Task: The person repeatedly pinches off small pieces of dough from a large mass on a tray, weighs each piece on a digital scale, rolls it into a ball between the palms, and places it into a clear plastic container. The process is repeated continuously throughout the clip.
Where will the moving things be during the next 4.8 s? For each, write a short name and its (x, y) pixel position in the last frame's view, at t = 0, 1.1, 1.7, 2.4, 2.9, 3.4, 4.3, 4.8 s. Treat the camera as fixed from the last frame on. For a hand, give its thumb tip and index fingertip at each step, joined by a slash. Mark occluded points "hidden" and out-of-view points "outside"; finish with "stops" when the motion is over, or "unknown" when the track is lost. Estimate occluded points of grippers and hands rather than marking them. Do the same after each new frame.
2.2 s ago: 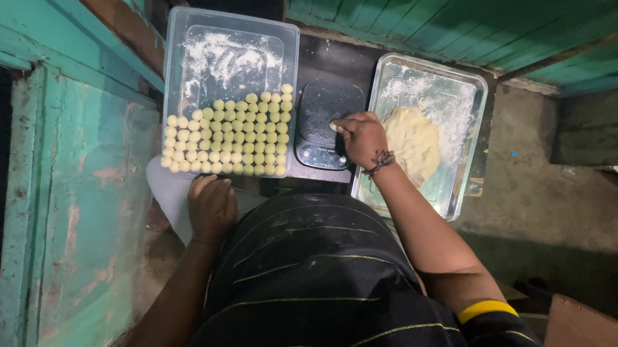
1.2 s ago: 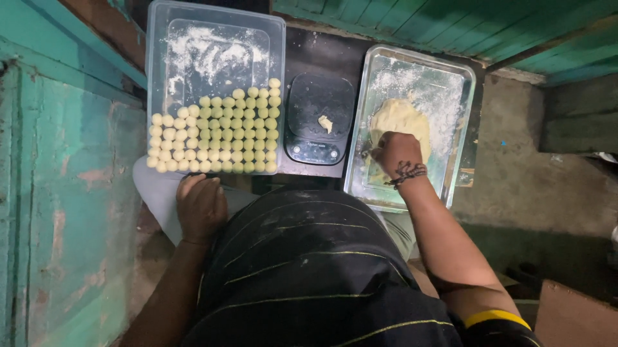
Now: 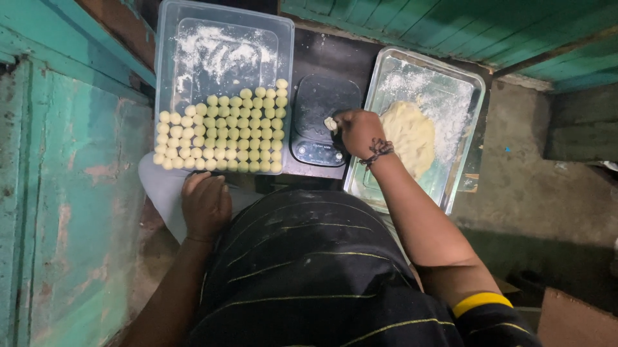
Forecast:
left hand: (224, 186)/(223, 182) (255, 157)/(255, 147) (306, 115)/(305, 97) (370, 163)/(345, 102) (343, 206)/(373, 147) (367, 150)/(349, 89) (355, 184)/(347, 110) (324, 182)/(336, 134)
right hand: (339, 121)/(336, 120) (325, 137)/(324, 128) (324, 132)/(307, 123) (381, 136)/(311, 102) (377, 200)/(385, 140) (390, 149)/(330, 108) (375, 118)/(296, 104) (357, 108)/(295, 119)

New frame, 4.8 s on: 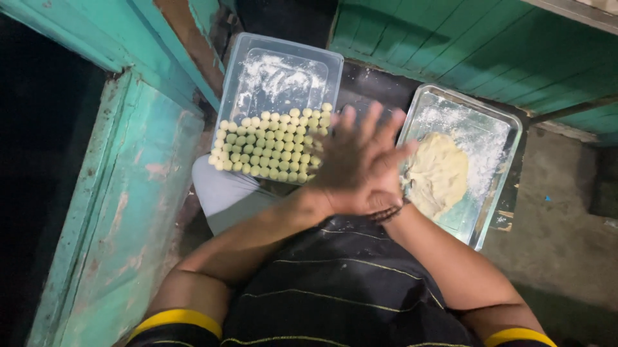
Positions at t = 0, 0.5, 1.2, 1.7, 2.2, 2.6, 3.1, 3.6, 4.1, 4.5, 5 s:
left hand: (363, 186)/(380, 143) (372, 153)/(366, 93) (271, 119)/(269, 111) (240, 123)/(241, 117) (239, 131)/(241, 115) (246, 144)/(244, 136) (246, 174)/(246, 169) (250, 190)/(250, 188) (252, 190)/(249, 187) stops
right hand: (401, 122)/(347, 124) (361, 137)/(332, 151) (398, 132)/(379, 126) (472, 171)/(469, 168) (437, 194)/(452, 202) (449, 201)/(453, 196) (441, 204)/(445, 197) (440, 201)/(445, 199) (439, 205)/(446, 202) (459, 206)/(463, 203) (459, 206)/(462, 201)

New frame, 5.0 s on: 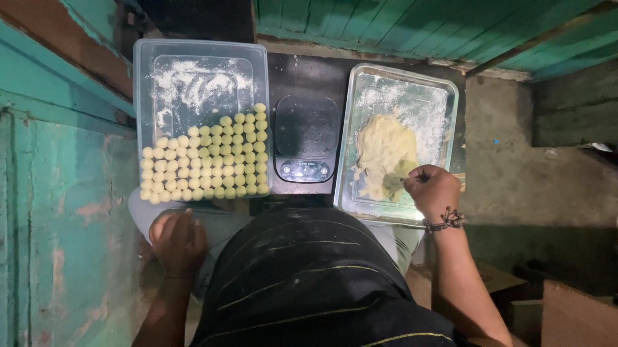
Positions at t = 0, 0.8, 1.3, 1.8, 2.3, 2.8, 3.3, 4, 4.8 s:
left hand: (197, 217)/(194, 219) (194, 219)/(189, 211) (195, 219)/(190, 211) (197, 219)/(192, 210) (196, 219)/(191, 209) (195, 218)/(190, 209) (192, 219)/(188, 211) (193, 219)/(186, 210) (245, 143)/(264, 123)
right hand: (411, 183)/(413, 177) (314, 140)/(309, 133) (313, 139)/(311, 135) (363, 153)/(361, 147) (369, 169)/(370, 163) (359, 165)/(358, 160) (319, 135)/(319, 131) (319, 137)/(313, 131) (259, 182)/(259, 182)

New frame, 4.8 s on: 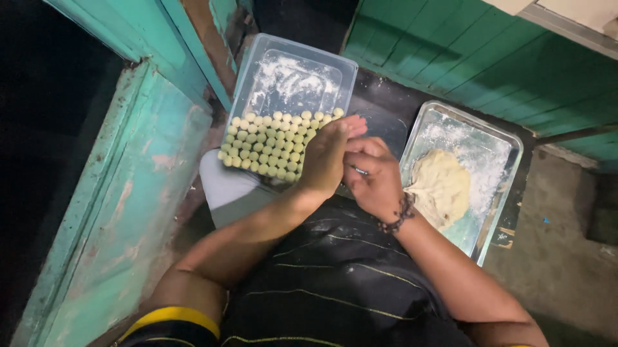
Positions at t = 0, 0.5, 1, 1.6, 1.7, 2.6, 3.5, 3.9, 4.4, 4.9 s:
left hand: (343, 126)/(358, 118) (388, 180)/(400, 130) (420, 212)/(430, 153) (405, 193)/(413, 126) (410, 200)/(424, 135) (403, 192)/(407, 127) (403, 194)/(409, 130) (384, 164)/(378, 104) (335, 139)/(336, 128) (245, 115)/(241, 115)
right hand: (338, 165)/(338, 165) (427, 193)/(410, 138) (458, 140)/(386, 107) (437, 144)/(365, 114) (444, 165)/(396, 126) (435, 161)/(379, 119) (423, 139)/(359, 112) (357, 159)/(331, 146) (393, 133)/(363, 125) (464, 179)/(453, 176)

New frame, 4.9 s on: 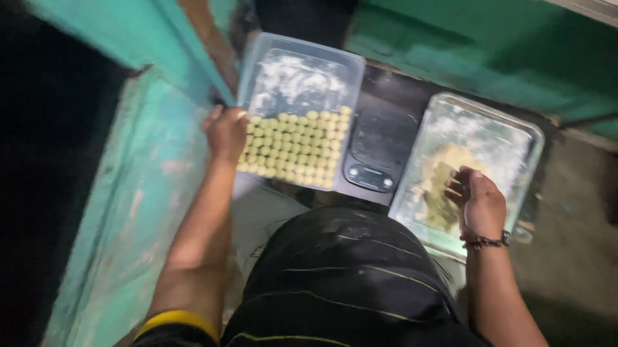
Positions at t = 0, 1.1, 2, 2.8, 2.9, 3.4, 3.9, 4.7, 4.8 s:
left hand: (246, 117)/(242, 117) (227, 149)/(220, 137) (252, 190)/(245, 177) stops
right hand: (476, 172)/(464, 169) (466, 210)/(466, 199) (460, 207)/(466, 208) (488, 213)/(493, 209) (500, 208)/(502, 203) (390, 161)/(388, 152) (381, 154)/(379, 148) (414, 152)/(413, 148) (427, 158)/(426, 152)

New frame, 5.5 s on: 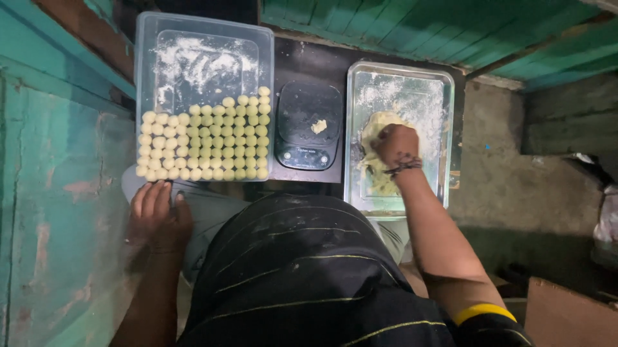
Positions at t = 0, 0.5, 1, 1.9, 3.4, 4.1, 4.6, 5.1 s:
left hand: (178, 197)/(169, 187) (179, 199)/(169, 188) (179, 197)/(170, 187) (272, 121)/(284, 108) (347, 188)/(338, 124) (336, 192)/(332, 126) (337, 190)/(336, 124) (308, 150)/(284, 88)
right hand: (372, 143)/(378, 139) (334, 128)/(329, 125) (324, 122)/(327, 123) (274, 163)/(264, 163) (355, 161)/(319, 113) (351, 123)/(271, 107) (341, 119)/(271, 102) (287, 136)/(254, 134)

